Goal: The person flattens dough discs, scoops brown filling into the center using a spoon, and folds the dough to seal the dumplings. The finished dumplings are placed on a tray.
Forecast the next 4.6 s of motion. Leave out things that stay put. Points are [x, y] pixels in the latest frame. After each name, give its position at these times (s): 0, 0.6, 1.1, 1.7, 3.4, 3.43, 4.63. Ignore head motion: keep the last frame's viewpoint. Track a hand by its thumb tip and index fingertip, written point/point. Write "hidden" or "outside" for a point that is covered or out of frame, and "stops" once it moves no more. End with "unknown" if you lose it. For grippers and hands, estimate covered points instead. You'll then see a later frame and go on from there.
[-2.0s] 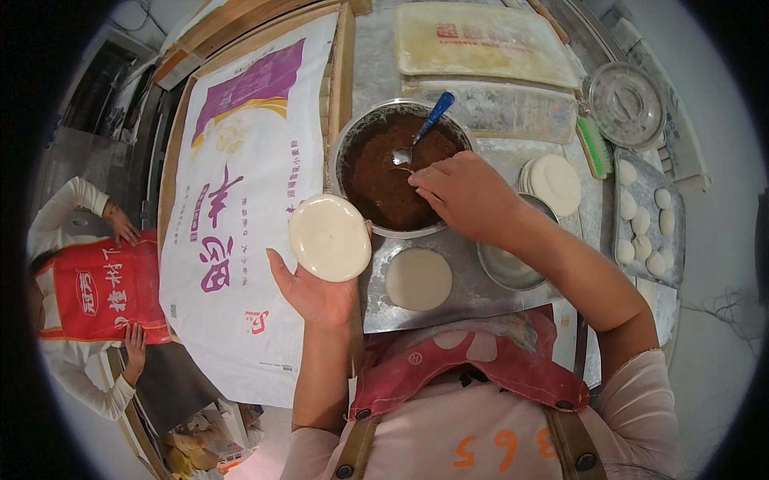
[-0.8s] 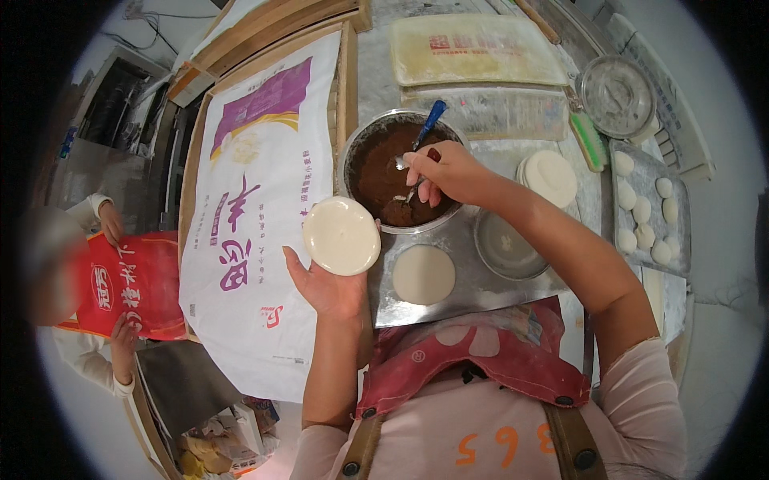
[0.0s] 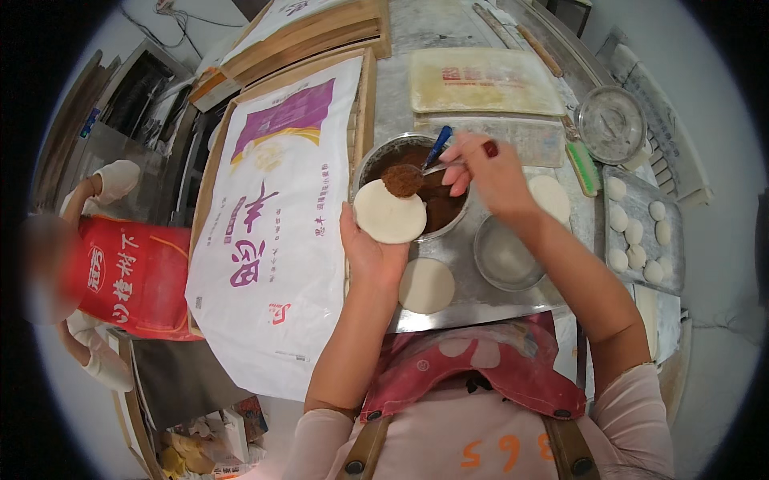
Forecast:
white dough disc (dumpling wrapper): [389, 212] [400, 205] [403, 217] [328, 232] [371, 243] [371, 243] [416, 272]
red-handled metal spoon: [440, 167] [435, 205] [454, 207] [407, 202] [425, 207] [425, 208] [425, 221]
left hand: [345, 204]/[379, 181] [358, 198]/[390, 176] [359, 206]/[395, 185] [283, 234]/[311, 207] [323, 236]/[360, 207] [324, 236]/[360, 207] [378, 254]/[403, 236]
right hand: [456, 143]/[446, 166] [447, 241]/[442, 230] [472, 195]/[457, 212] [417, 213]/[417, 214] [451, 216]/[436, 219] [456, 207]/[439, 215] [434, 299]/[423, 226]

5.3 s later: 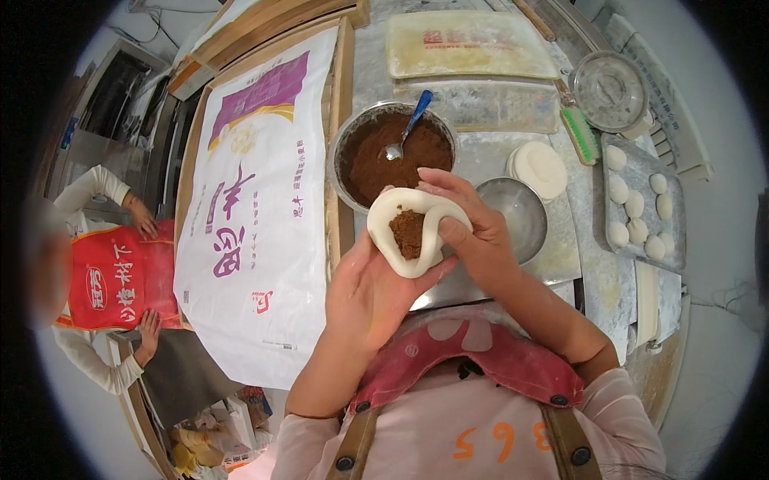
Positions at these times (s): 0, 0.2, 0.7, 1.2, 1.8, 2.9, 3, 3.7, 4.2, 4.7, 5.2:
white dough disc (dumpling wrapper): [411, 230] [405, 233] [403, 232] [408, 263] [416, 258] [412, 268] [413, 268] [393, 273] [433, 307] [403, 265] [404, 271]
left hand: [367, 229]/[399, 193] [360, 236]/[381, 195] [377, 222]/[388, 187] [395, 259]/[420, 195] [402, 260]/[423, 214] [397, 267]/[430, 227] [390, 269]/[429, 227] [419, 288]/[425, 234] [411, 283]/[451, 259] [365, 261]/[426, 232] [385, 280]/[423, 236]
right hand: [434, 226]/[421, 189] [427, 233]/[416, 188] [414, 251]/[408, 208] [423, 280]/[406, 240] [432, 267]/[410, 226] [420, 273]/[415, 257] [418, 273]/[413, 256] [427, 274]/[413, 255] [444, 274]/[395, 268] [448, 274]/[453, 248] [432, 266]/[426, 237]

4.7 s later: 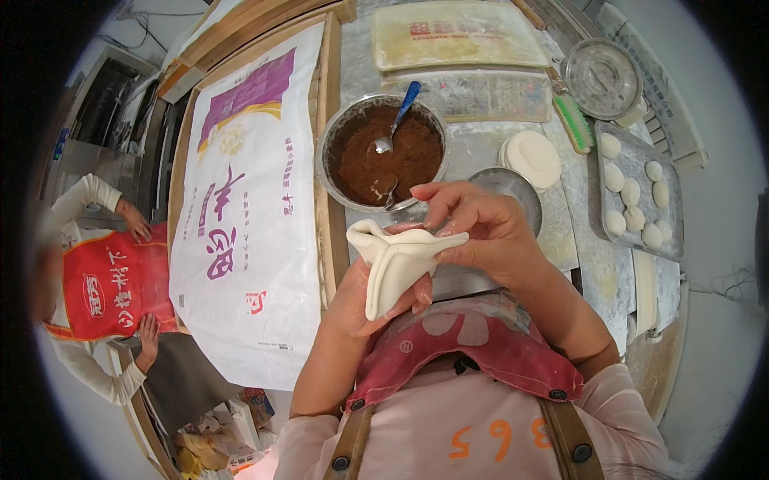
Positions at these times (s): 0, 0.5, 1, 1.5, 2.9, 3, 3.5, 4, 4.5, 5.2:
white dough disc (dumpling wrapper): [394, 260] [395, 267] [402, 274] [398, 295] [395, 288] [393, 288] [344, 267] [328, 284] [228, 195] [221, 188]
white dough disc (dumpling wrapper): [421, 269] [421, 269] [421, 269] [421, 269] [421, 269] [421, 269] [421, 269] [421, 269] [421, 269] [392, 276]
left hand: [355, 257]/[417, 226] [375, 276]/[415, 230] [381, 273]/[425, 239] [303, 263]/[411, 244] [383, 264]/[416, 240] [385, 264]/[417, 246] [365, 268]/[361, 221] [363, 279]/[358, 245] [227, 198]/[223, 194] [257, 222]/[249, 192]
right hand: [440, 268]/[445, 241] [424, 260]/[416, 230] [425, 273]/[413, 246] [430, 266]/[403, 242] [408, 292]/[402, 271] [406, 290]/[400, 271] [380, 270]/[375, 256] [361, 279]/[349, 265] [394, 285]/[381, 265] [389, 268]/[382, 252]

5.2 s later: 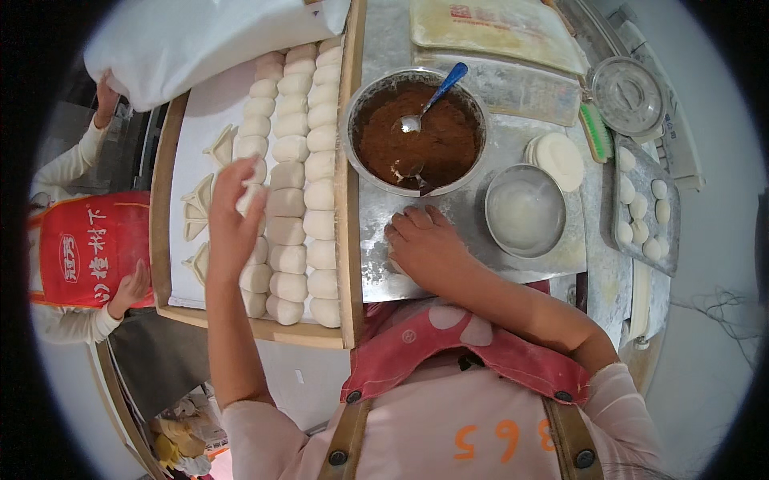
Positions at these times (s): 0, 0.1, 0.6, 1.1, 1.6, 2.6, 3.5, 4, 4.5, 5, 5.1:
white dough disc (dumpling wrapper): [398, 262] [399, 259] [403, 270] [411, 305] [545, 300] [548, 251] [553, 247] [561, 269] [471, 258] [459, 255] [462, 256]
left hand: [260, 192]/[255, 157] [279, 220]/[278, 183] [366, 288]/[369, 253] [363, 268]/[411, 245] [545, 300]/[544, 280] [538, 285]/[542, 283] [522, 292]/[529, 287] [489, 272]/[505, 259] [445, 234]/[498, 228] [404, 228]/[462, 202] [407, 226]/[465, 201]
right hand: [404, 255]/[397, 237] [407, 251]/[400, 237] [401, 247]/[398, 240] [442, 304]/[447, 284] [562, 293]/[563, 277] [550, 213]/[580, 189] [559, 232]/[575, 209] [574, 272]/[587, 266] [523, 242]/[536, 205] [523, 283]/[528, 210] [507, 323]/[503, 234]

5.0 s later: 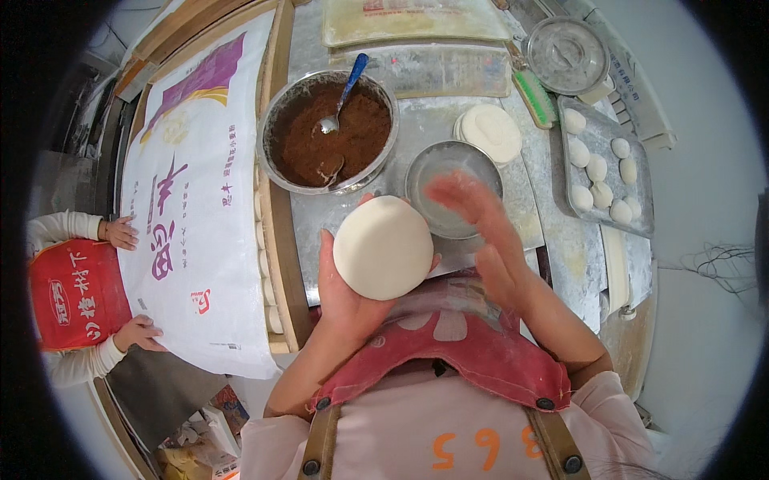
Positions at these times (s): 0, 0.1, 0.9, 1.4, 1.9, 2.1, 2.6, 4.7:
white dough disc (dumpling wrapper): [383, 247] [387, 248] [350, 226] [381, 238] [397, 223] [394, 223] [384, 239] [300, 224]
left hand: [320, 228]/[376, 193] [321, 226]/[378, 191] [257, 226]/[330, 174] [287, 216]/[361, 170] [303, 215]/[393, 194] [297, 218]/[386, 189] [293, 229]/[378, 194] [212, 238]/[275, 166]
right hand: [441, 267]/[438, 188] [421, 312]/[401, 218] [454, 239]/[455, 183] [475, 285]/[461, 203] [386, 350]/[341, 257] [381, 341]/[337, 246] [385, 287]/[369, 182] [443, 246]/[449, 188]

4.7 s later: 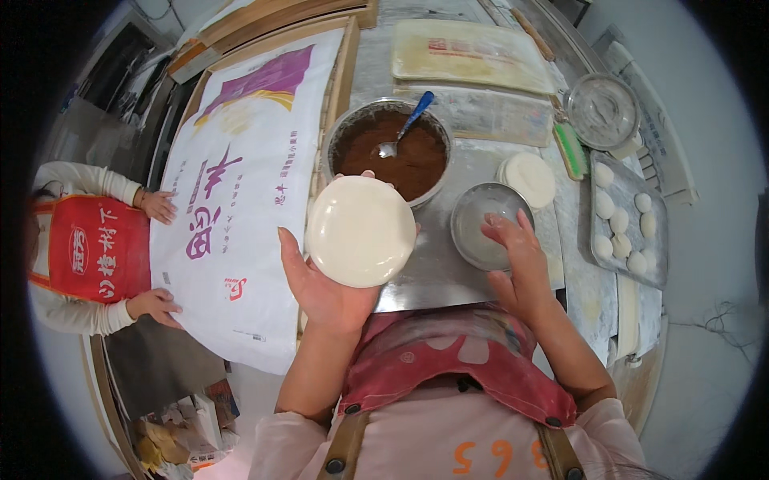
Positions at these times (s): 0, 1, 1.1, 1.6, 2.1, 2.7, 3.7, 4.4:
red-handled metal spoon: [389, 196] [389, 196] [389, 196] [380, 180] [366, 156] [378, 174] [390, 177] [430, 161]
white dough disc (dumpling wrapper): [361, 232] [332, 233] [326, 233] [308, 217] [315, 211] stops
left hand: [276, 227]/[345, 176] [265, 234]/[317, 190] [261, 235]/[309, 194] [251, 222]/[291, 184] [262, 213]/[299, 178] [261, 213]/[297, 177] [263, 210]/[299, 175] [263, 207]/[305, 176]
right hand: [478, 273]/[491, 222] [445, 260]/[438, 215] [443, 236]/[439, 194] [380, 180]/[392, 180] [377, 177]/[371, 168] [366, 188]/[378, 188] [384, 174]/[409, 183] [445, 124]/[443, 153]

